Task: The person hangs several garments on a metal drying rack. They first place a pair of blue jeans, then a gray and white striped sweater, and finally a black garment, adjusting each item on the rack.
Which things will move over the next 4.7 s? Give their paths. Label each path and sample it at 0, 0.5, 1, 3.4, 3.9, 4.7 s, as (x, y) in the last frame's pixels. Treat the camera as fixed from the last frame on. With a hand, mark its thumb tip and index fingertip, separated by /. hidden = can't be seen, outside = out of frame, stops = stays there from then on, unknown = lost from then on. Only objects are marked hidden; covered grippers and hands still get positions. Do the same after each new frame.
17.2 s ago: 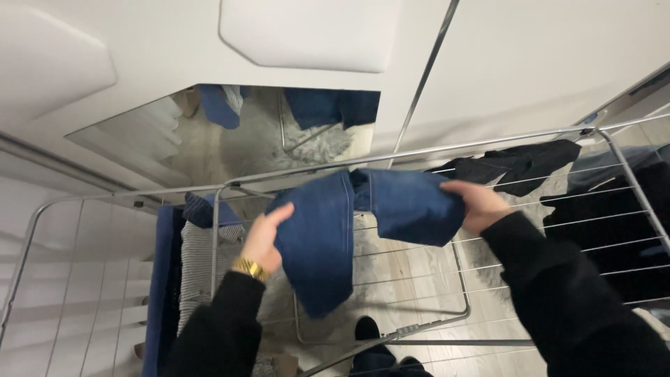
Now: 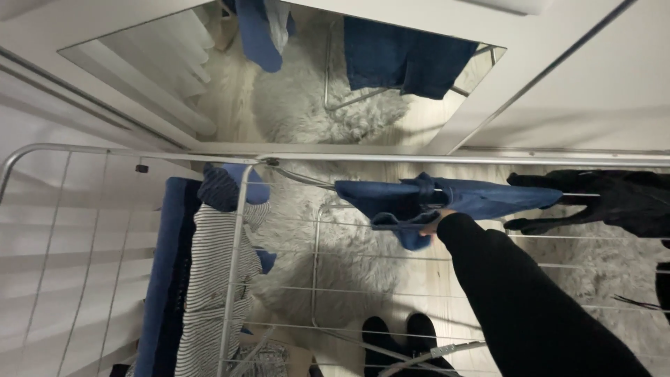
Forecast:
blue jeans: (429, 201) (421, 196) (420, 194) (441, 171) stops
right hand: (421, 241)/(431, 230) (430, 222)/(427, 213) (435, 207)/(430, 202) (489, 231)/(484, 212) outside/(496, 370) outside

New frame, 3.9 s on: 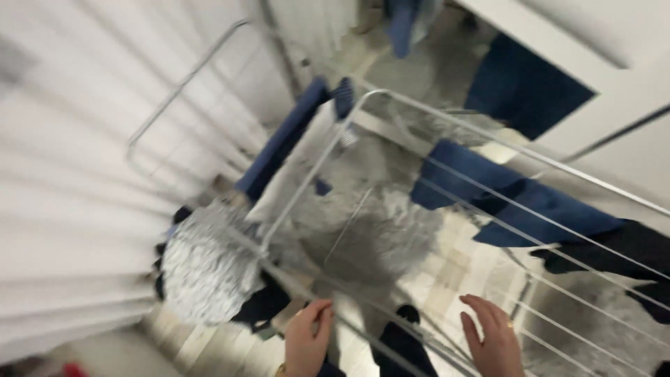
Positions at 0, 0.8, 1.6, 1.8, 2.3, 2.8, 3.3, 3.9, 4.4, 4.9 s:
gray and white knit sweater: (211, 264) (211, 264) (223, 258) (220, 260) (197, 263) (159, 321) outside outside outside outside
left hand: (327, 312)/(332, 305) (217, 345)/(225, 341) (225, 318)/(229, 317) (206, 325)/(204, 317) (177, 329)/(165, 314) (95, 352)/(121, 335) outside outside outside outside/(112, 376)
right hand: (465, 317)/(463, 299) outside/(295, 364) (330, 352)/(327, 339) (317, 357)/(312, 346) outside/(246, 373) outside/(220, 332) outside outside outside outside

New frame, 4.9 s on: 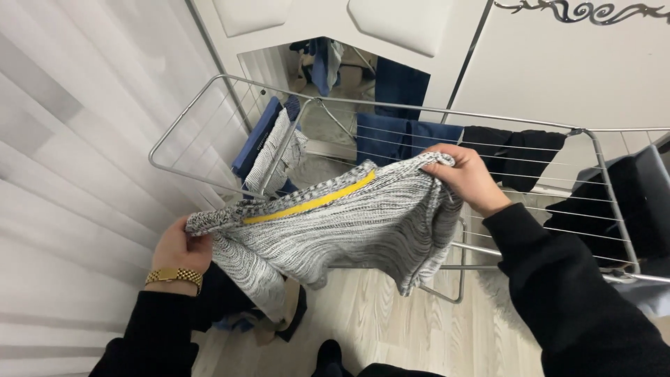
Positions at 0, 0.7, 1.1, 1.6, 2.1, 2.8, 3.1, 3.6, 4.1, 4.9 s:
gray and white knit sweater: (335, 230) (378, 250) (373, 247) (359, 226) (344, 207) (263, 218) (281, 248) (311, 262) (352, 243) (357, 244)
left hand: (192, 216)/(195, 219) (388, 201)/(375, 184) (394, 185)/(385, 184) (370, 148)/(363, 162) (332, 108)/(334, 129) (131, 105)/(138, 142) (147, 205)/(156, 232) (197, 276)/(203, 282) (277, 285)/(276, 263) (401, 200)/(380, 201)
right hand: (419, 167)/(417, 154) (363, 194)/(361, 181) (402, 198)/(413, 190) (372, 255)/(372, 249) (362, 243)/(366, 241) (392, 235)/(396, 227) (415, 202)/(412, 204) (392, 169)/(392, 164) (355, 194)/(352, 185) (370, 184)/(368, 169)

